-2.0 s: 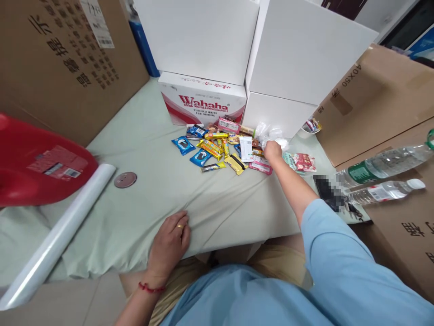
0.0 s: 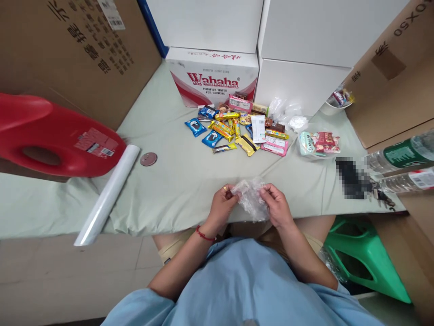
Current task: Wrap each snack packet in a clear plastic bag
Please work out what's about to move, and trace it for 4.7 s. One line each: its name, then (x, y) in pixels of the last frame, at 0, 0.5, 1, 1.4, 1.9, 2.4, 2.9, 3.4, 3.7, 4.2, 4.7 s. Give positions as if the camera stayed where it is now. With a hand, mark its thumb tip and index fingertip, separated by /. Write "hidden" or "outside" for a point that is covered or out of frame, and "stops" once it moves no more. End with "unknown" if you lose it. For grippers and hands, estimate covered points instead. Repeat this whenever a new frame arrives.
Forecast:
clear plastic sheet: (252, 198) (257, 195) (260, 191) (247, 195) (237, 188) (242, 181) (235, 185) (232, 186) stops
left hand: (243, 194)/(237, 194) (242, 194)/(239, 202) (252, 202)/(252, 206) (210, 184)/(205, 188) (194, 187)/(190, 179) (211, 160)/(211, 164) (203, 166)/(186, 161) (210, 194)/(210, 178) (213, 196)/(212, 179) stops
right hand: (261, 189)/(261, 194) (272, 186)/(274, 188) (271, 190)/(271, 185) (278, 188)/(276, 186) (273, 186)/(273, 185) (277, 191)/(277, 190) (274, 194)/(270, 185) (272, 225)/(262, 219) (272, 158)/(269, 155) (237, 130)/(237, 125) (227, 141)/(232, 130)

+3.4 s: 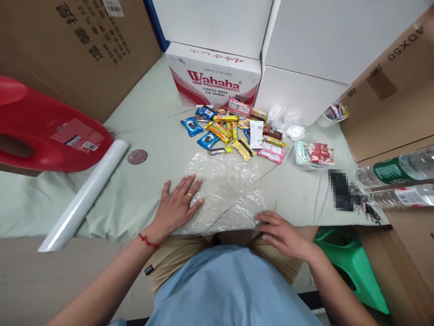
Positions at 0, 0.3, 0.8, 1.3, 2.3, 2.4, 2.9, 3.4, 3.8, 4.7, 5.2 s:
clear plastic sheet: (225, 192) (224, 193) (224, 193) (224, 193) (224, 193) (224, 193) (224, 193) (224, 193) (222, 184) (221, 178) (224, 186)
yellow-orange snack bars: (218, 131) (218, 131) (218, 131) (222, 132) (219, 189) (218, 189) (221, 190) (224, 190) (224, 190) (223, 189) (217, 188)
right hand: (264, 236)/(254, 229) (268, 166)/(266, 162) (236, 135)/(236, 129) (224, 144)/(230, 134) (226, 198)/(221, 183) (226, 198)/(221, 183) (232, 194)/(223, 185) (249, 230)/(246, 207) (254, 202)/(251, 205) (223, 166)/(222, 152) (226, 195)/(218, 193)

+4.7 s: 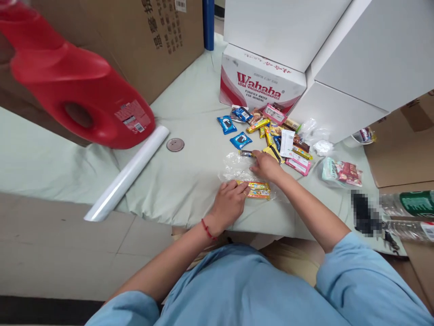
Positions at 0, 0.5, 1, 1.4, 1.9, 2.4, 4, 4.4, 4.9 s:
clear plastic sheet: (248, 178) (252, 187) (254, 188) (266, 192) (262, 192) (244, 184) (333, 167) stops
yellow-orange snack bars: (254, 190) (246, 187) (250, 188) (259, 189) (257, 188) (244, 184) (333, 167) stops
left hand: (246, 195)/(253, 189) (240, 194)/(249, 193) (234, 178)/(222, 166) (258, 194)/(258, 189) (254, 204)/(258, 187) (247, 210)/(254, 195) (222, 199)/(226, 198) stops
right hand: (251, 167)/(251, 153) (254, 196)/(246, 193) (250, 199)/(238, 194) (253, 206)/(247, 201) (282, 194)/(281, 194) (248, 181)/(248, 183) (333, 165)/(332, 162) (328, 151)/(323, 151) (308, 137)/(306, 139)

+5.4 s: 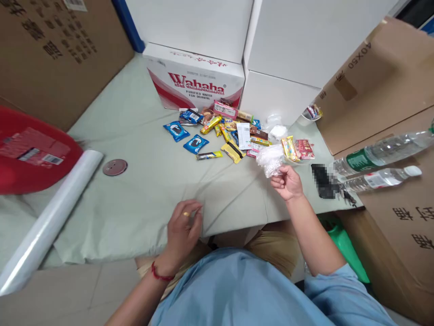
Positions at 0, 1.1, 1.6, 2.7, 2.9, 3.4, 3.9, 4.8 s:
clear plastic sheet: (273, 164) (290, 202) (256, 201) (238, 210) (239, 211) (245, 208) (237, 201) (233, 208)
right hand: (279, 170)/(283, 171) (296, 210)/(295, 209) (268, 209)/(269, 212) (250, 206)/(250, 198) (253, 194)/(252, 198) (254, 197)/(253, 201) (267, 194)/(267, 197) (252, 189)/(255, 192)

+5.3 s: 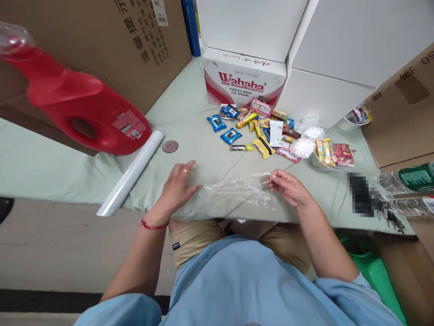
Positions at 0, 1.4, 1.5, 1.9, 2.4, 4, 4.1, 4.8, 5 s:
clear plastic sheet: (242, 189) (233, 187) (232, 187) (237, 183) (240, 184) (246, 176) (247, 176) (242, 176) (244, 180)
left hand: (202, 185)/(199, 171) (215, 186)/(208, 192) (214, 185)/(207, 191) (215, 181)/(208, 186) (214, 178)/(207, 183) (214, 167)/(209, 169) (216, 168)/(210, 170) (217, 165)/(213, 167) (216, 163)/(211, 165)
right hand: (271, 177)/(273, 181) (253, 183)/(246, 170) (245, 198)/(234, 181) (258, 196)/(257, 180) (272, 194)/(263, 194) (294, 192)/(284, 182) (297, 184)/(288, 176) (252, 197)/(243, 196) (246, 207)/(236, 206)

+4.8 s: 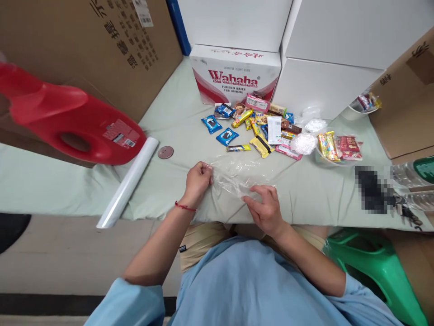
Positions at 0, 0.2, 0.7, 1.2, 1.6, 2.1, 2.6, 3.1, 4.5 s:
clear plastic sheet: (240, 178) (242, 182) (251, 183) (235, 186) (237, 187) (237, 187) (237, 189) (234, 190) (232, 191)
crumpled clear plastic wad: (304, 143) (304, 143) (304, 143) (304, 143) (302, 140) (294, 113) stops
slim dark and yellow snack bar: (238, 148) (238, 148) (238, 148) (238, 148) (238, 148) (238, 148) (238, 148) (238, 148) (257, 132)
left hand: (214, 168)/(210, 170) (213, 166)/(208, 168) (231, 175)/(232, 176) (221, 182)/(220, 169) (220, 183)/(218, 169) (220, 183)/(219, 169) (217, 184)/(218, 170) (208, 182)/(211, 171) (207, 187)/(208, 173)
right hand: (251, 201)/(241, 200) (245, 212)/(235, 211) (231, 213)/(222, 208) (255, 209)/(246, 200) (300, 152)/(293, 137) (281, 125)/(286, 104) (266, 195)/(258, 181) (266, 180)/(259, 176) (254, 132)/(260, 127)

